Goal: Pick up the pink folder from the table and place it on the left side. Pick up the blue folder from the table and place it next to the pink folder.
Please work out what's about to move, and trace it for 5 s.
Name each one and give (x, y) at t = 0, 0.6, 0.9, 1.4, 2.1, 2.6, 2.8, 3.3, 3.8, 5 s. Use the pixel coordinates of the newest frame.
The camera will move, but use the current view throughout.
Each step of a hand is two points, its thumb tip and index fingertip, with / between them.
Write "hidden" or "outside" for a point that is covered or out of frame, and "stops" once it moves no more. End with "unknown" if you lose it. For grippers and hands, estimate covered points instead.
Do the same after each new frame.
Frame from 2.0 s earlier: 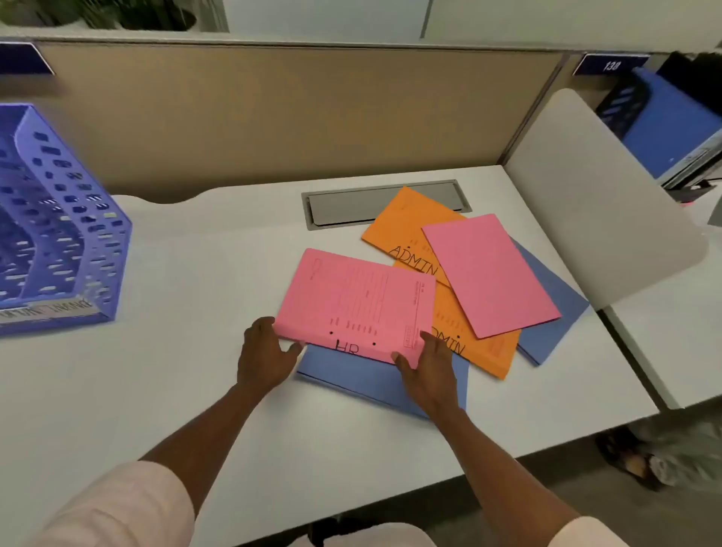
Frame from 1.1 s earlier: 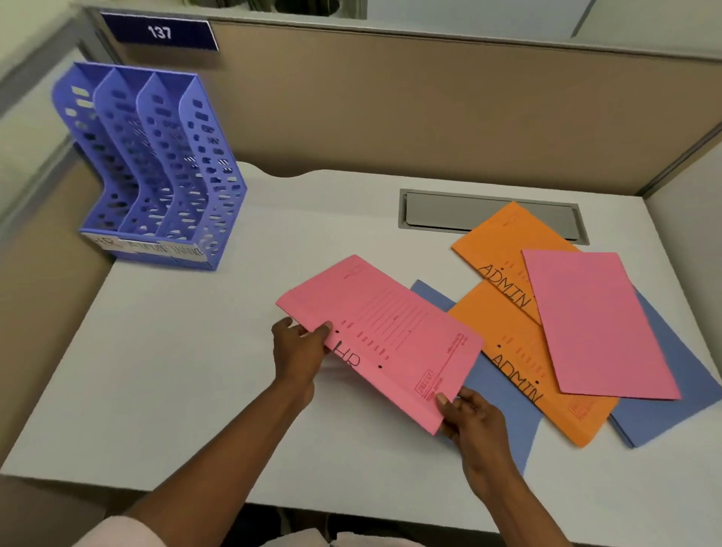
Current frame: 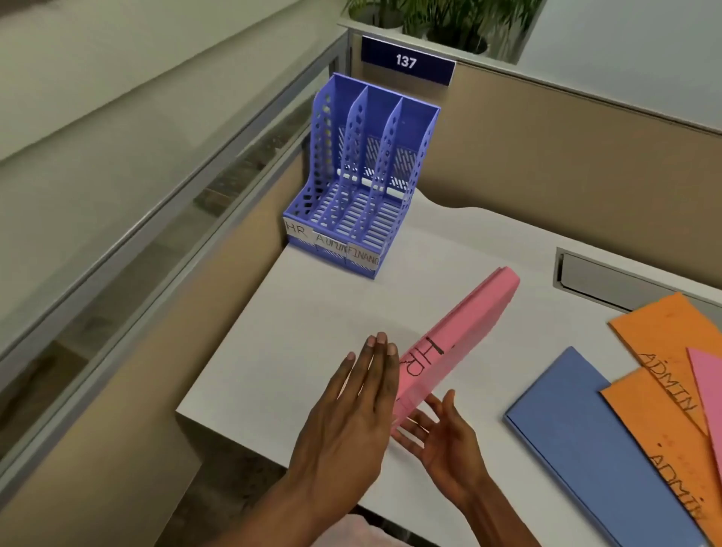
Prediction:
pink HR folder: (449, 344) (300, 361) (289, 360) (285, 354) (274, 351) stops
blue FINANCE folder: (598, 451) (598, 451) (598, 451) (598, 451) (598, 451) (579, 450) (566, 446) (532, 413) (536, 366) (455, 395)
left hand: (391, 431)/(389, 354) (233, 376)/(231, 340) (223, 379)/(225, 345) (231, 388)/(226, 344) (414, 415)/(411, 400) (540, 435)/(511, 401) (533, 436)/(505, 401) (493, 376)/(474, 360) (479, 363)/(467, 347) (401, 373)/(394, 338)
right hand: (445, 390)/(415, 391) (329, 400)/(332, 387) (316, 395)/(322, 381) (319, 397)/(330, 379) (551, 485)/(555, 485) outside (642, 545)/outside (603, 526)/(631, 493) (674, 387)/(700, 376) (485, 419)/(504, 404)

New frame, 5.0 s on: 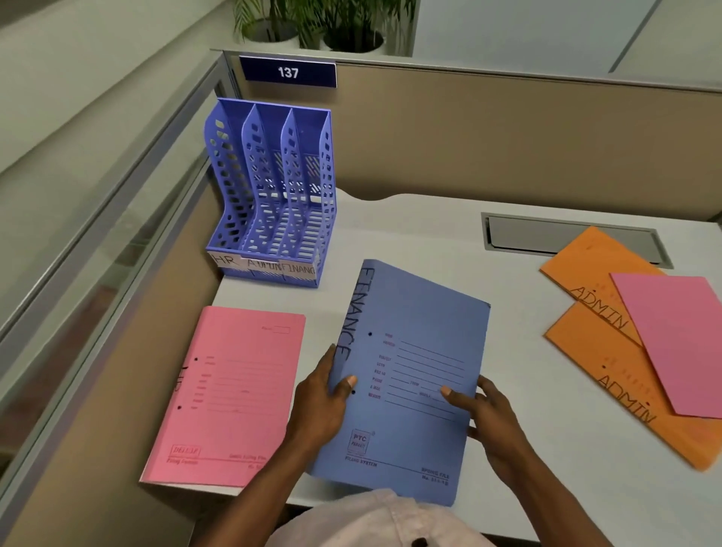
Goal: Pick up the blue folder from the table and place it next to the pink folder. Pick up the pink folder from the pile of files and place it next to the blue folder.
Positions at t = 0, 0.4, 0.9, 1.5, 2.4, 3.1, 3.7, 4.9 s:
blue FINANCE folder: (408, 378) (373, 395) (368, 401) (372, 393) stops
pink HR folder: (677, 338) (677, 338) (677, 338) (677, 338) (656, 343) (671, 333) (538, 332) (478, 362)
left hand: (351, 373)/(338, 341) (320, 391)/(313, 378) (324, 404)/(313, 393) (384, 403)/(377, 402) outside/(675, 379) outside/(661, 365) (609, 330)/(590, 313) (506, 450)/(449, 342)
right hand: (438, 393)/(456, 372) (395, 402)/(419, 387) (394, 409)/(423, 400) (499, 429)/(509, 427) outside outside (618, 418)/(625, 401) (513, 382)/(475, 381)

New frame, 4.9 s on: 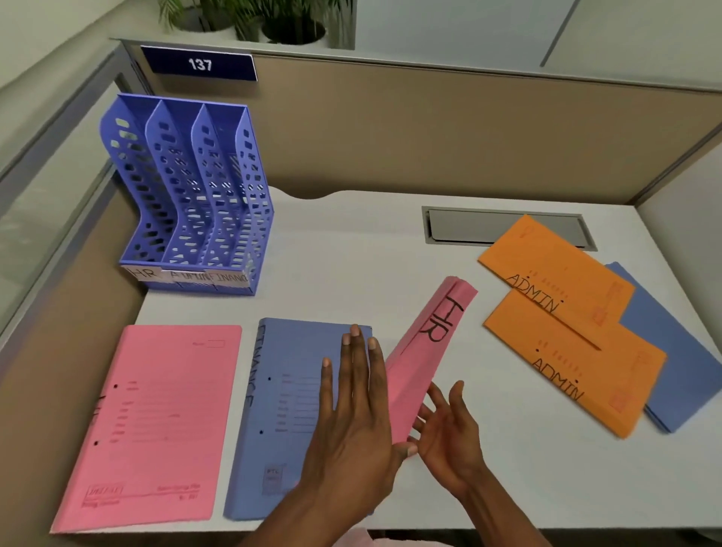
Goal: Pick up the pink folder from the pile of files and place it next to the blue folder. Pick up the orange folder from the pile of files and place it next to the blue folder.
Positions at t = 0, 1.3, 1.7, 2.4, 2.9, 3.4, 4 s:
pink HR folder: (420, 359) (206, 398) (167, 406) stops
left hand: (432, 454)/(373, 348) (168, 434)/(113, 416) (116, 432)/(75, 410) (135, 431)/(95, 418) (303, 396)/(290, 394) (481, 401)/(464, 402) (616, 398)/(562, 393)
right hand: (443, 380)/(413, 380) (249, 407)/(262, 387) (177, 430)/(193, 413) (175, 444)/(212, 411) (349, 406)/(365, 388) (553, 386)/(558, 383) (624, 361)/(645, 345)

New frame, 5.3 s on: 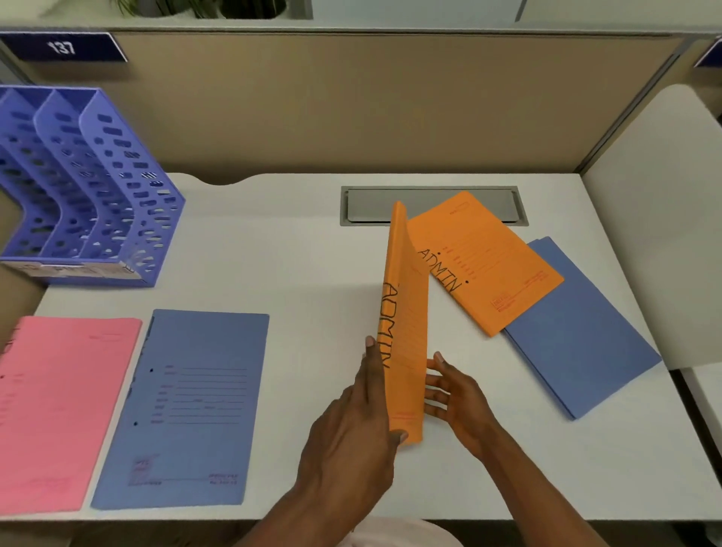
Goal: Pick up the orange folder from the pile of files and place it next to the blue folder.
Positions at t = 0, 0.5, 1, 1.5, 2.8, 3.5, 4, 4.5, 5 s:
orange ADMIN folder: (404, 321) (344, 385) (337, 397) (335, 400) (311, 387) stops
orange ADMIN folder: (483, 259) (483, 259) (483, 259) (483, 259) (472, 259) (478, 256) (481, 261) (501, 282) (448, 320)
left hand: (424, 424)/(370, 340) (303, 442)/(270, 376) (271, 456)/(263, 427) (258, 456)/(260, 428) (476, 310)/(463, 323) (481, 290)/(466, 297) (474, 301)/(468, 289) (474, 335)/(483, 314) (407, 376)/(398, 319)
right hand: (436, 356)/(418, 366) (374, 398)/(384, 406) (348, 414)/(389, 409) (351, 431)/(389, 419) (523, 268)/(546, 257) (508, 283)/(519, 279) (517, 284)/(536, 272) (531, 284)/(535, 288) (483, 346)/(488, 333)

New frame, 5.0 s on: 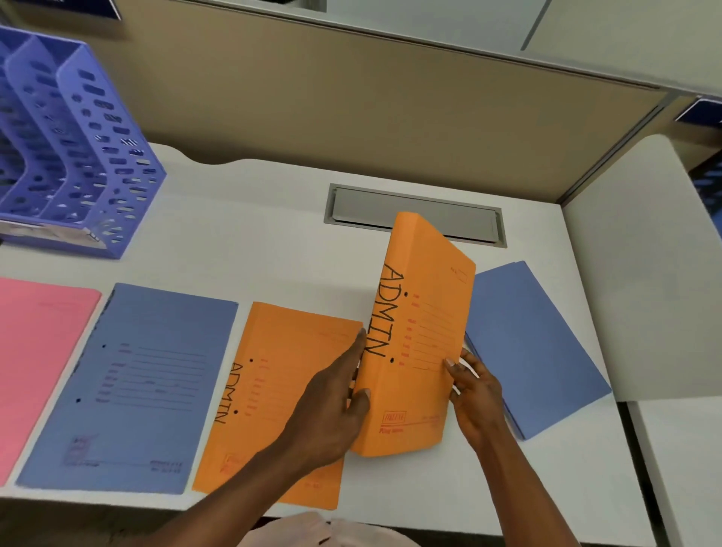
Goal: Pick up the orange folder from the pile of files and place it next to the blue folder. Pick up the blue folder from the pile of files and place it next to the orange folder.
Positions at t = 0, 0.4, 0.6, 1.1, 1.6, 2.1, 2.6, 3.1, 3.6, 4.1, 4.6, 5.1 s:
orange ADMIN folder: (415, 333) (331, 388) (302, 406) (286, 409) (284, 402) stops
blue FINANCE folder: (534, 344) (534, 344) (534, 344) (534, 344) (534, 344) (534, 344) (534, 344) (517, 344) (502, 360) (549, 365) (507, 371) (485, 379)
left hand: (366, 384)/(364, 326) (280, 427)/(258, 374) (250, 437)/(229, 391) (240, 438)/(223, 407) (238, 432)/(220, 407) (263, 426)/(254, 410) (431, 417)/(422, 418) (515, 382)/(488, 383) (476, 392)/(462, 377) (454, 337)/(457, 315) (438, 326)/(432, 298) (455, 347)/(445, 323)
right hand: (446, 362)/(453, 349) (376, 417)/(395, 397) (345, 443)/(366, 416) (340, 438)/(352, 408) (329, 437)/(349, 403) (376, 446)/(395, 424) (540, 397)/(550, 390) (567, 372)/(589, 357) (552, 387)/(561, 391) (595, 337)/(589, 325) (573, 353)/(560, 343) (531, 364)/(526, 341)

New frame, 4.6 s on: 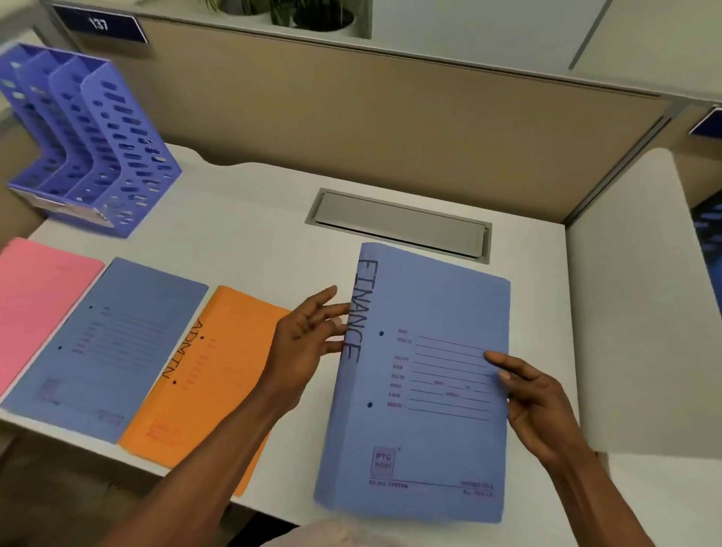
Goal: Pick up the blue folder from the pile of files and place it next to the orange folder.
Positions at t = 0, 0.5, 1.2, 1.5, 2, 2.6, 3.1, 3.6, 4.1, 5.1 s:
blue FINANCE folder: (420, 381) (397, 386) (206, 409) (128, 402) (95, 347) (68, 336) (78, 342) (96, 344) stops
left hand: (337, 319)/(340, 292) (344, 340)/(340, 316) (111, 440)/(107, 391) (24, 437)/outside (13, 380)/outside outside (31, 354)/(34, 329) (42, 352)/(44, 330) (47, 351)/(48, 331) (17, 338)/(13, 344)
right hand: (502, 374)/(488, 361) (458, 381)/(463, 357) (275, 410)/(294, 386) (206, 407)/(220, 383) (154, 354)/(171, 333) (98, 349)/(143, 321) (87, 351)/(131, 331) (112, 364)/(165, 337) (112, 366)/(156, 339) (92, 367)/(103, 350)

